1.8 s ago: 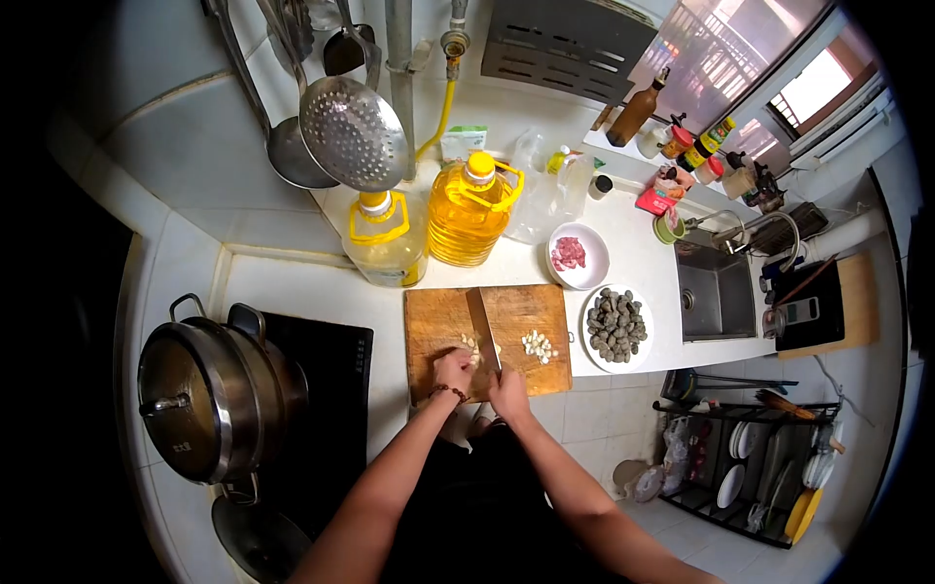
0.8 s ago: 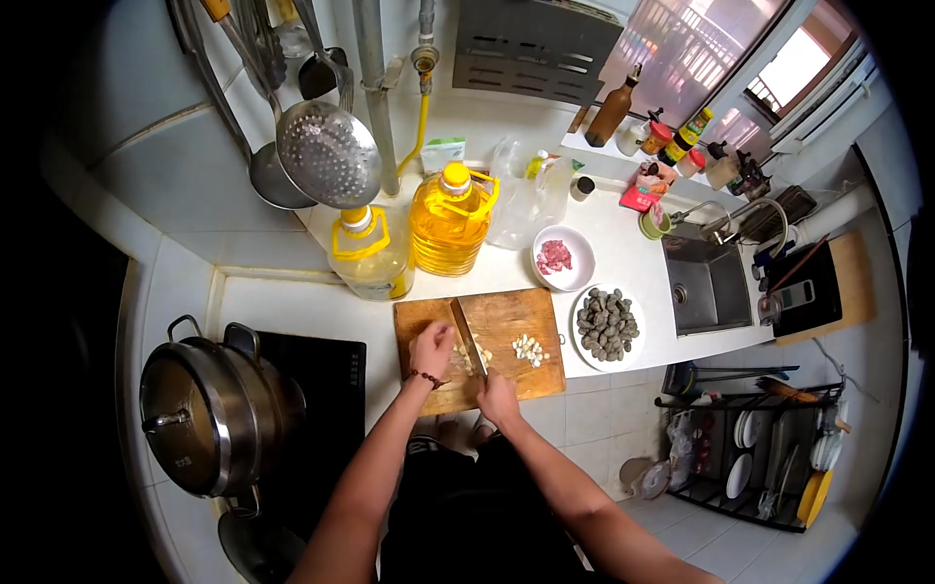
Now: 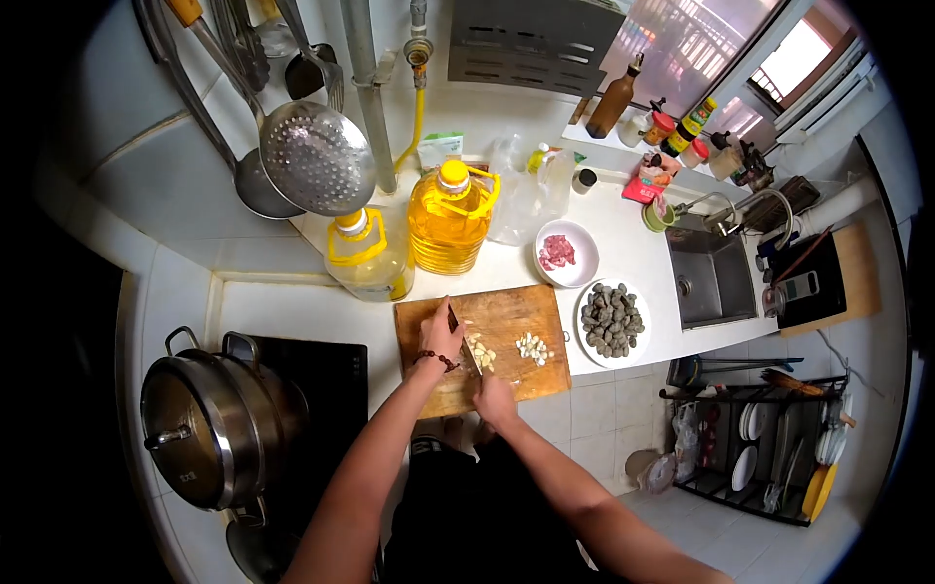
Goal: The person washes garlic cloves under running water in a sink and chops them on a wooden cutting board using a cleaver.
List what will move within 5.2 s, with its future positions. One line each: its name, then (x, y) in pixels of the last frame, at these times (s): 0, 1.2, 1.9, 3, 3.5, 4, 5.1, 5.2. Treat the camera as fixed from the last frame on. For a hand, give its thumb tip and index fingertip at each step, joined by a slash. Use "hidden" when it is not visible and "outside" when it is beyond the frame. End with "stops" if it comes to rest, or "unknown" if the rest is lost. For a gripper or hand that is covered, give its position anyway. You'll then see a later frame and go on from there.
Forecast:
steel cleaver with black handle: (466, 345) (482, 358) (480, 363) (478, 357) (477, 358) (473, 351) (470, 338) (469, 333)
left hand: (463, 325)/(445, 295) (455, 357)/(451, 352) (446, 366)/(446, 360) (446, 363)/(445, 359) (444, 365)/(443, 361) (439, 359)/(440, 354) (435, 344)/(434, 339) (433, 340)/(432, 336)
right hand: (478, 385)/(484, 378) (515, 368)/(523, 367) (513, 365)/(518, 363) (512, 355)/(526, 355) (513, 357)/(523, 357) (509, 352)/(518, 350) (504, 336)/(514, 335) (503, 333)/(513, 331)

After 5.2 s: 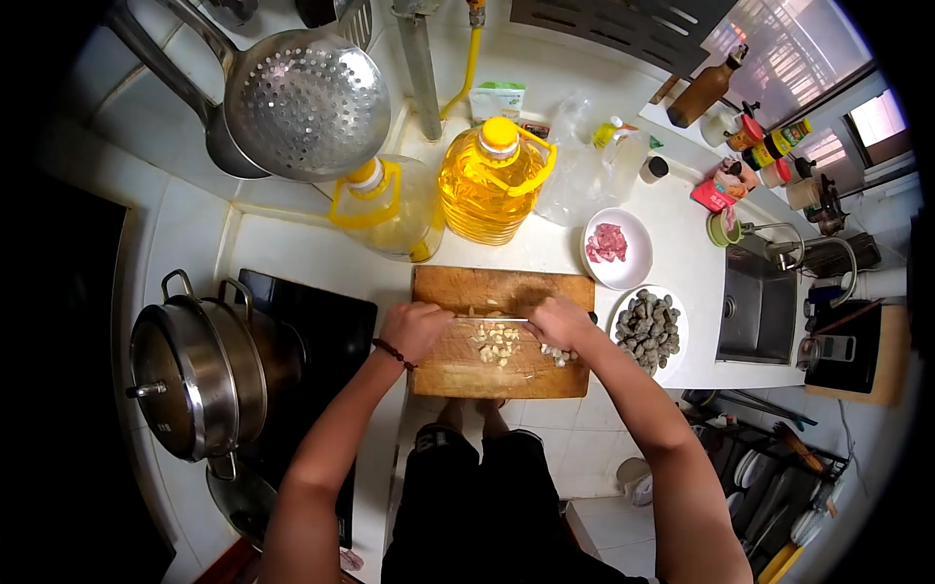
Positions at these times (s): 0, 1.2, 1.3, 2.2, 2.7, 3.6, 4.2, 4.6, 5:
steel cleaver with black handle: (488, 320) (492, 314) (489, 326) (542, 314) (522, 322) (520, 324) (509, 321) (506, 320) (489, 318)
left hand: (445, 322)/(445, 317) (450, 311)/(453, 305) (450, 323)/(452, 317) (484, 369)/(462, 321) (488, 355)/(483, 320) (474, 357)/(474, 340) (470, 356)/(471, 337) (471, 352)/(474, 337) (464, 354)/(464, 343)
right hand: (526, 326)/(538, 325) (534, 324)/(541, 320) (532, 336)/(539, 332) (547, 362)/(551, 365) (522, 371)/(528, 373) (510, 374)/(516, 368) (502, 371)/(506, 367) (501, 370)/(506, 367) (490, 369)/(495, 367)

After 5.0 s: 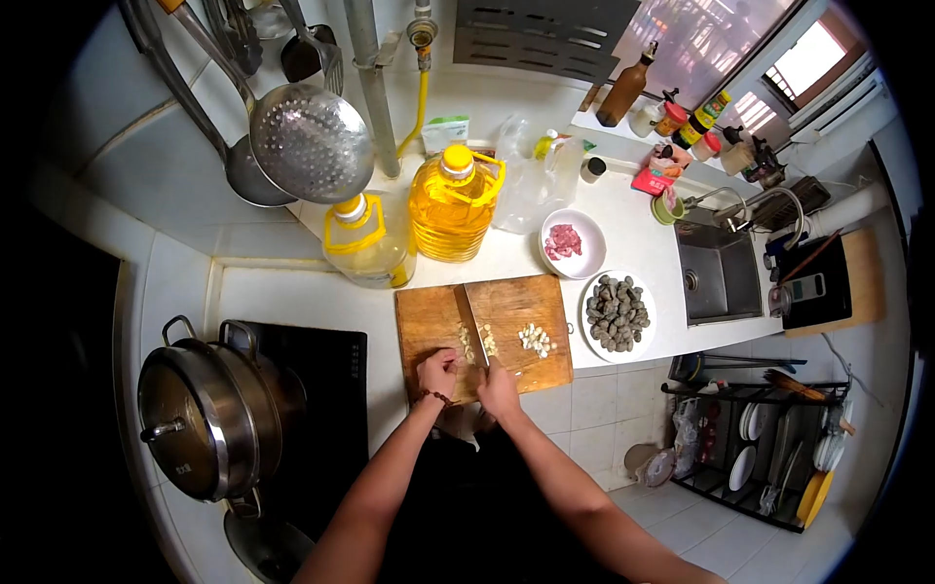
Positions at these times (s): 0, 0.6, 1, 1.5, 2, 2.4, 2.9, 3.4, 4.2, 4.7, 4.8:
steel cleaver with black handle: (472, 323) (476, 323) (467, 322) (467, 322) (466, 323) (473, 321) (473, 320) (482, 311) (488, 309) (486, 314) (494, 309)
right hand: (482, 368)/(486, 366) (485, 370)/(488, 366) (479, 367)/(482, 364) (479, 366)/(483, 366) (479, 369)/(483, 367) (483, 367)/(487, 363) (483, 364)/(489, 361) (494, 358)/(500, 357) (496, 356)/(500, 353) stops

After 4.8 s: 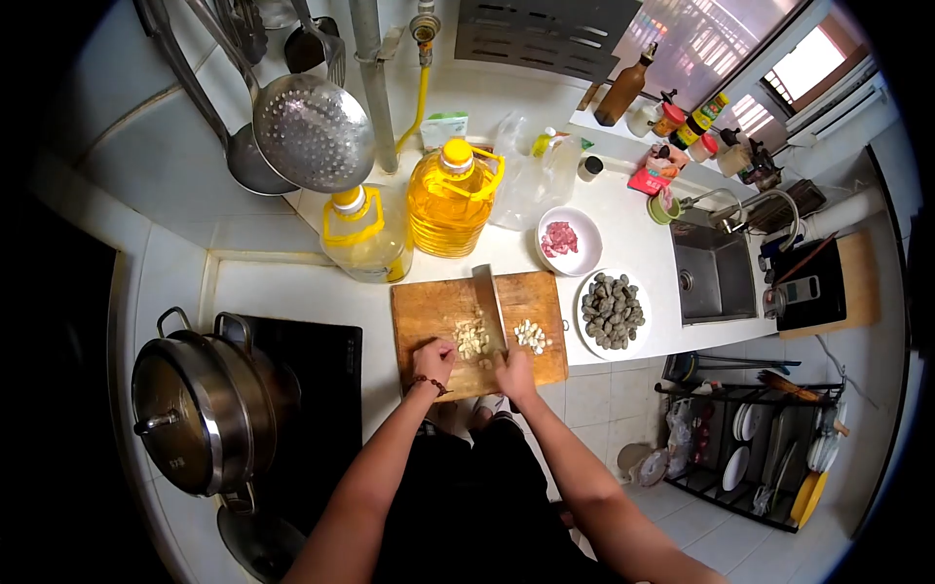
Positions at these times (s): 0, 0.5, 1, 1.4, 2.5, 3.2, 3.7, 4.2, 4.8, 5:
steel cleaver with black handle: (489, 305) (500, 326) (482, 331) (492, 318) (496, 320) (498, 311) (487, 311) (492, 332) (488, 371) (486, 369)
left hand: (452, 353)/(450, 348) (475, 368)/(469, 361) (463, 364)/(456, 357) (474, 362)/(465, 354) (472, 328)/(471, 324) (477, 352)/(473, 348) (456, 345)/(457, 340) (445, 342)/(448, 335) (474, 357)/(472, 349) (470, 342)/(467, 335)
right hand: (496, 353)/(500, 352) (508, 373)/(513, 370) (495, 375)/(500, 370) (502, 366)/(505, 371) (498, 369)/(503, 377) (498, 357)/(500, 365) (505, 356)/(510, 357) (525, 368)/(528, 359) (535, 390)/(523, 366) (532, 387)/(520, 363)

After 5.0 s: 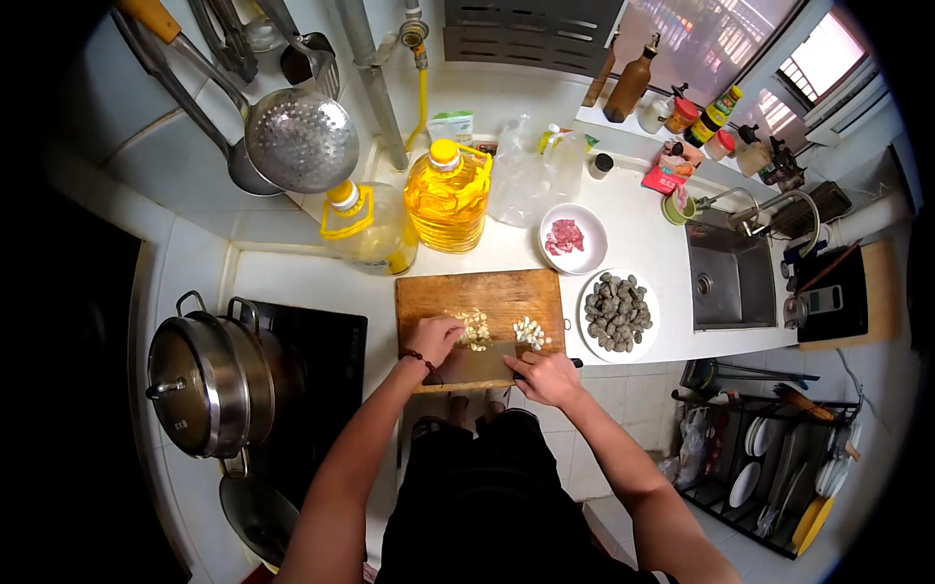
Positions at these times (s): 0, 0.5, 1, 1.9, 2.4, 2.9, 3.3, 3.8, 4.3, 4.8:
steel cleaver with black handle: (475, 362) (478, 362) (494, 361) (492, 321) (483, 321) (483, 320) (477, 318) (476, 317) (470, 317) (465, 316)
left hand: (463, 335)/(461, 328) (473, 339)/(469, 334) (426, 321)/(424, 318) (447, 348)/(443, 333) (446, 350)/(445, 336) (474, 363)/(470, 359) (490, 367)/(487, 360) (490, 368)/(486, 360) (481, 364)/(479, 356) (480, 365)/(478, 356)
right hand: (519, 382)/(509, 359) (517, 376)/(503, 356) (542, 382)/(534, 361) (502, 366)/(507, 363) (494, 368)/(498, 364) (489, 368)/(494, 366) (486, 366)/(488, 365) (485, 366)/(487, 364) (479, 363)/(485, 363) (477, 364)/(480, 362)

